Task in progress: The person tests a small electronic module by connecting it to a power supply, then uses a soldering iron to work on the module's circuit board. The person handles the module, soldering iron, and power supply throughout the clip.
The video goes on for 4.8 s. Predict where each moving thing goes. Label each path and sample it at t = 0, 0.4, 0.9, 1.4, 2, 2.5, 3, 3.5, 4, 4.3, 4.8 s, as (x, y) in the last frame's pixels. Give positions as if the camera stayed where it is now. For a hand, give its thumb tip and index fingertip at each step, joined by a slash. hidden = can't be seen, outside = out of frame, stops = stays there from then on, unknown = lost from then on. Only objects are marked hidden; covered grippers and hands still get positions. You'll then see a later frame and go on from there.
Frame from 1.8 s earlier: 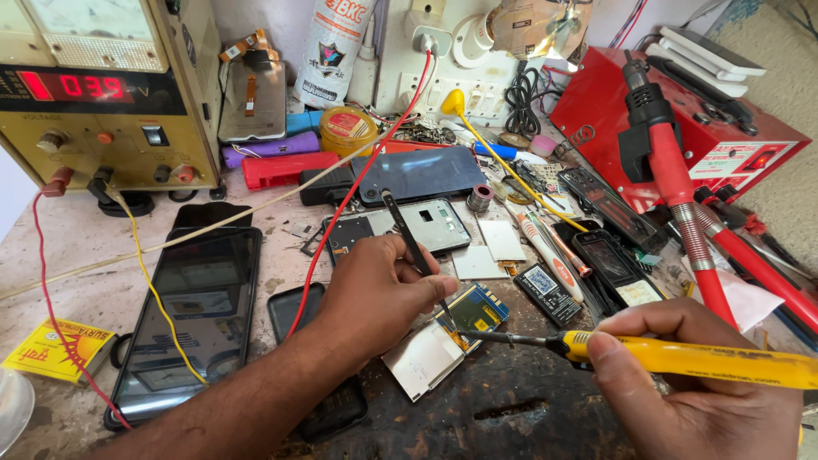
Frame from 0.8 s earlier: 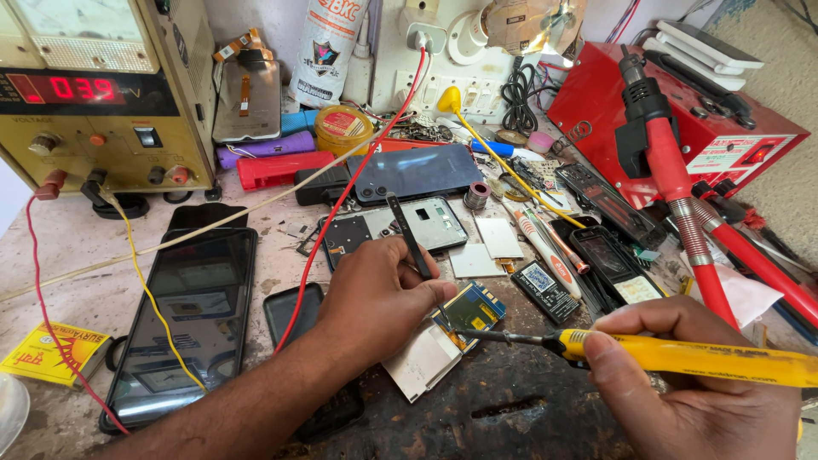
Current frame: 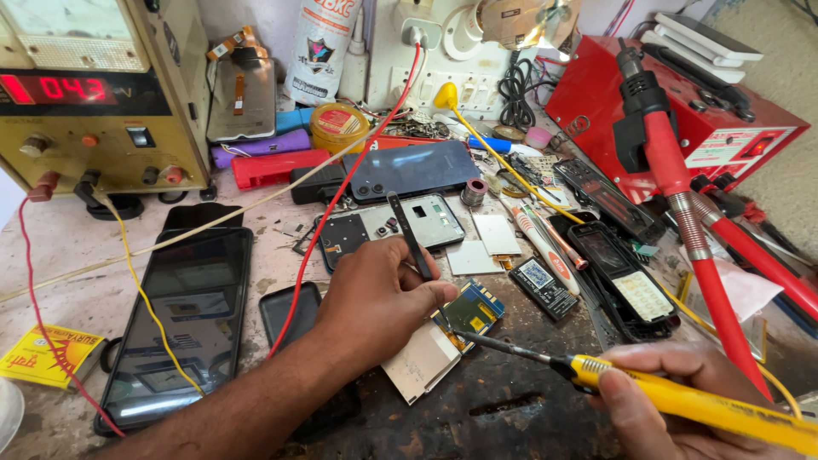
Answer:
yellow soldering iron: (665, 394) (670, 386) (671, 391) (673, 391) (674, 392) (667, 392) (670, 393) (673, 401) stops
black tweezers: (419, 258) (423, 258) (423, 258) (427, 260) (427, 260) (428, 261) (429, 260) (432, 260) stops
left hand: (451, 293)/(429, 285) (454, 292)/(431, 285) (457, 300)/(434, 289) (462, 302)/(436, 291) (462, 300)/(436, 292) (461, 299)/(436, 293) (464, 298)/(438, 291) (463, 299)/(440, 291) (468, 304)/(437, 294) (468, 304)/(445, 294) (469, 303)/(444, 296)

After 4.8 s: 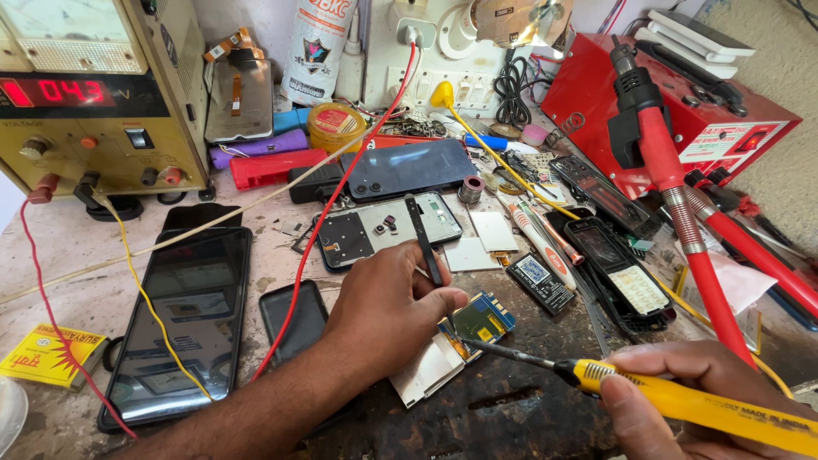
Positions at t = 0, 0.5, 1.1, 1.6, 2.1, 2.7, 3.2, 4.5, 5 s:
yellow soldering iron: (667, 397) (670, 405) (672, 409) (672, 408) (671, 415) (667, 409) (668, 400) (670, 407) (668, 410)
black tweezers: (429, 259) (432, 261) (432, 261) (432, 261) (440, 264) (437, 262) (421, 237) (436, 272) (434, 272)
small circuit board with white display module: (474, 325) (474, 325) (474, 325) (474, 325) (474, 325) (474, 325) (474, 325) (496, 319) (492, 319)
left hand: (463, 300)/(438, 294) (464, 300)/(437, 295) (465, 301)/(438, 294) (467, 304)/(435, 293) (473, 310)/(447, 300) (469, 305)/(445, 296) (458, 263)/(433, 257) (462, 378)/(456, 337) (460, 376)/(454, 331)

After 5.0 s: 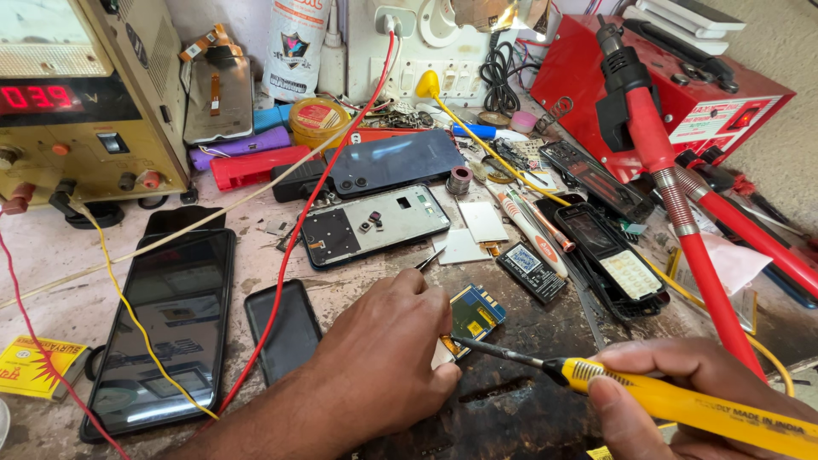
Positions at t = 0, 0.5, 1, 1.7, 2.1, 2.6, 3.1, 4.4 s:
yellow soldering iron: (658, 397) (652, 422) (657, 416) (645, 382) (654, 394) (659, 401) (657, 404) (652, 394)
right hand: (607, 377)/(631, 358) (608, 393)/(628, 380) (615, 388)/(633, 376) (593, 367)/(609, 340) (607, 369)/(623, 348) (612, 379)/(633, 353) (610, 383)/(636, 360) (604, 373)/(625, 346)

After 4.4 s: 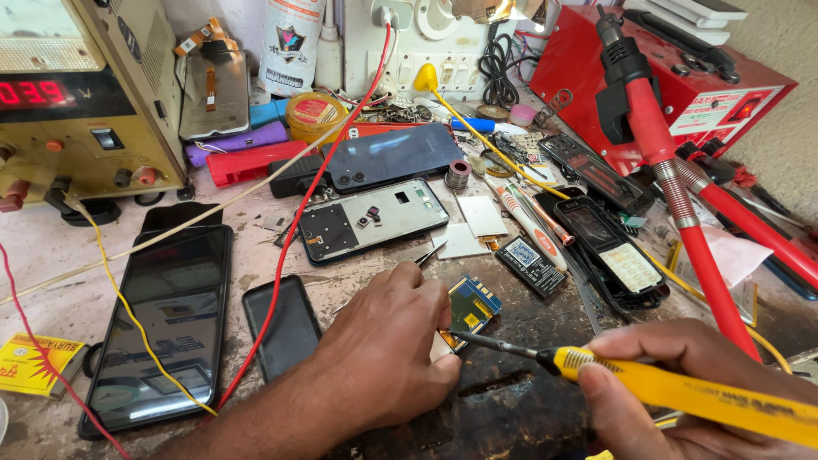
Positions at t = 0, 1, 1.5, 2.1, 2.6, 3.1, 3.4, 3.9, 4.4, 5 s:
yellow soldering iron: (649, 385) (655, 384) (657, 385) (652, 375) (672, 374) (652, 348) (650, 320) (652, 297) (648, 301) (645, 306)
right hand: (601, 364)/(622, 337) (608, 364)/(629, 338) (611, 364)/(633, 344) (602, 358)/(619, 338) (627, 360)/(643, 344) (603, 343)/(614, 319) (600, 330)/(606, 299) (611, 318)/(607, 280) (601, 320)/(603, 289) (597, 323)/(597, 295)

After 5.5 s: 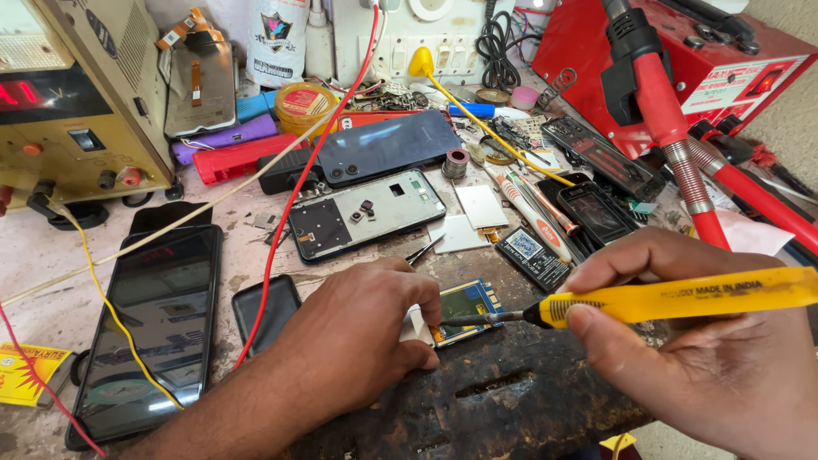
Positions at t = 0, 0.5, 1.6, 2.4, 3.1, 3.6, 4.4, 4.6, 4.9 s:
yellow soldering iron: (643, 303) (644, 307) (659, 402) (646, 404) (635, 386) (638, 380) (699, 332) (726, 225) (660, 173)
small circuit board with white display module: (460, 312) (459, 312) (450, 310) (446, 310) stops
left hand: (439, 367)/(430, 328) (432, 369)/(425, 326) (432, 363)/(417, 326) (421, 368)/(409, 323) (427, 363)/(412, 321) (425, 361)/(417, 321) (424, 354)/(411, 322) (426, 353)/(413, 319) (422, 358)/(415, 317)
right hand: (586, 324)/(589, 288) (596, 322)/(595, 295) (613, 382)/(635, 361) (600, 382)/(622, 367) (585, 364)/(608, 342) (588, 360)/(606, 339) (662, 304)/(672, 280) (691, 213)/(700, 205) (619, 155)/(632, 155)

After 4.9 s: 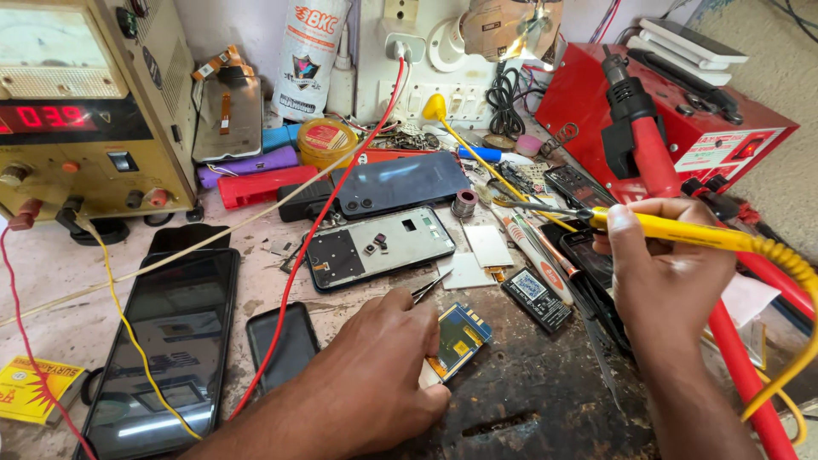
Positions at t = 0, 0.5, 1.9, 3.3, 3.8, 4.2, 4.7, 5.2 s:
yellow soldering iron: (658, 227) (643, 224) (658, 429) (634, 387) (638, 394) stops
left hand: (433, 391)/(427, 350) (434, 388)/(428, 349) (434, 395)/(424, 355) (432, 394)/(426, 355) (434, 392)/(426, 357) (434, 394)/(421, 358) (423, 358)/(422, 359) (420, 358)/(413, 357)
right hand: (621, 209)/(633, 209) (608, 209)/(615, 211) (626, 406)/(645, 389) (589, 376)/(607, 359) (597, 379)/(613, 359) (600, 386)/(612, 367) (605, 389)/(617, 367) (601, 385)/(617, 362)

